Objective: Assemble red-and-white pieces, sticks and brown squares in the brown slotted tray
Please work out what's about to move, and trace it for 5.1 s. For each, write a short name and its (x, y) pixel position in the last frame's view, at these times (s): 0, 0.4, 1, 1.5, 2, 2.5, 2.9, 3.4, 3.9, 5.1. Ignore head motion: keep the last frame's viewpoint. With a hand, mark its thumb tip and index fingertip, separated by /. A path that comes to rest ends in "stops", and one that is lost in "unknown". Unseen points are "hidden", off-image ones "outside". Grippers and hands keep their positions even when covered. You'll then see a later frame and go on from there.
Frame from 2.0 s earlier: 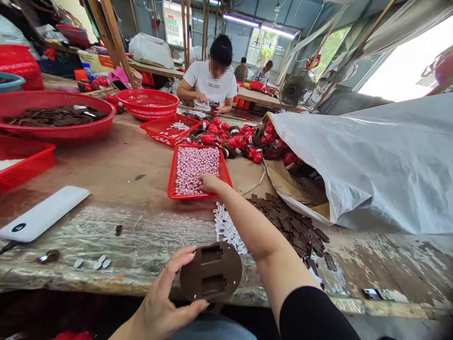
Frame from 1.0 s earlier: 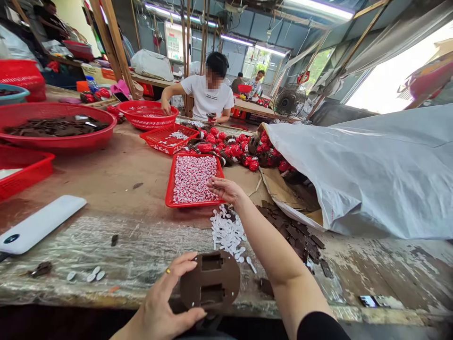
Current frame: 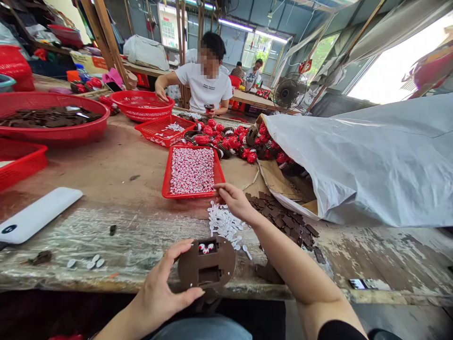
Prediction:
bunch of red-and-white pieces: hidden hidden hidden hidden (211, 175) (215, 183) (219, 191) (214, 225) (206, 271) (206, 277)
left hand: (191, 279)/(188, 246) (191, 282)/(187, 247) (193, 282)/(188, 248) (191, 285)/(189, 251) (192, 281)/(190, 250) (193, 283)/(193, 255) (193, 277)/(188, 246) (196, 284)/(189, 247) (192, 282)/(184, 248) (190, 283)/(183, 258)
right hand: (216, 191)/(208, 190) (193, 183)/(195, 184) (204, 165)/(203, 171) (190, 176)/(191, 179) (219, 162)/(208, 170) (190, 184)/(195, 185) (206, 179)/(210, 190) (191, 286)/(197, 280) (229, 264)/(218, 254) (237, 236)/(229, 233)

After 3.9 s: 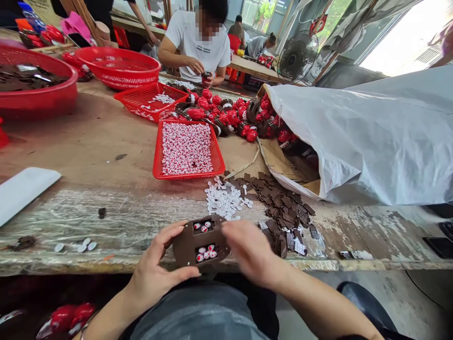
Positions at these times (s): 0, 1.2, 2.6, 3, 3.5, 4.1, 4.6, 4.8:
figurine with brown oval slotted tray base: (202, 242) (202, 245) (204, 248) (207, 249) (202, 251) (207, 254) stops
bunch of red-and-white pieces: (206, 253) (205, 258) (207, 260) (209, 261) (208, 261) (211, 266) stops
flat brown square cover: hidden hidden (245, 220) (219, 230) (201, 236) (210, 239) stops
left hand: (191, 264)/(181, 231) (190, 263)/(181, 241) (192, 269)/(183, 243) (196, 269)/(188, 244) (196, 268)/(190, 243) (195, 273)/(198, 248) stops
right hand: (230, 246)/(218, 237) (238, 217)/(229, 214) (250, 227)/(246, 225) (234, 241)/(222, 234) (214, 250)/(206, 239) (211, 237)/(209, 229) (213, 233)/(211, 228) (209, 234)/(209, 229)

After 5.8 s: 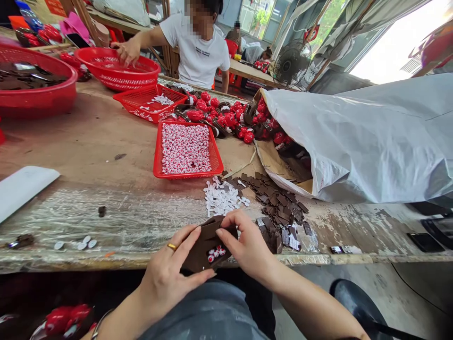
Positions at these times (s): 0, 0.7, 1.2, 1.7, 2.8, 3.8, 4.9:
figurine with brown oval slotted tray base: (208, 245) (207, 245) (206, 245) (208, 242) (203, 244) (198, 244) (206, 244)
bunch of red-and-white pieces: (216, 253) (215, 252) (215, 252) (214, 252) (211, 253) (204, 253) (210, 255)
flat brown square cover: (211, 225) hidden hidden (224, 222) (205, 230) (200, 229) (207, 231)
left hand: (207, 263)/(199, 230) (207, 263)/(195, 230) (206, 264)/(194, 232) (204, 263)/(192, 231) (202, 263)/(199, 239) (191, 257)/(192, 235) (195, 261)/(188, 243)
right hand: (220, 232)/(222, 231) (229, 256)/(209, 230) (226, 256)/(205, 232) (227, 217)/(220, 211) (210, 226)/(206, 212) (261, 192)/(259, 188) (247, 221)/(243, 219)

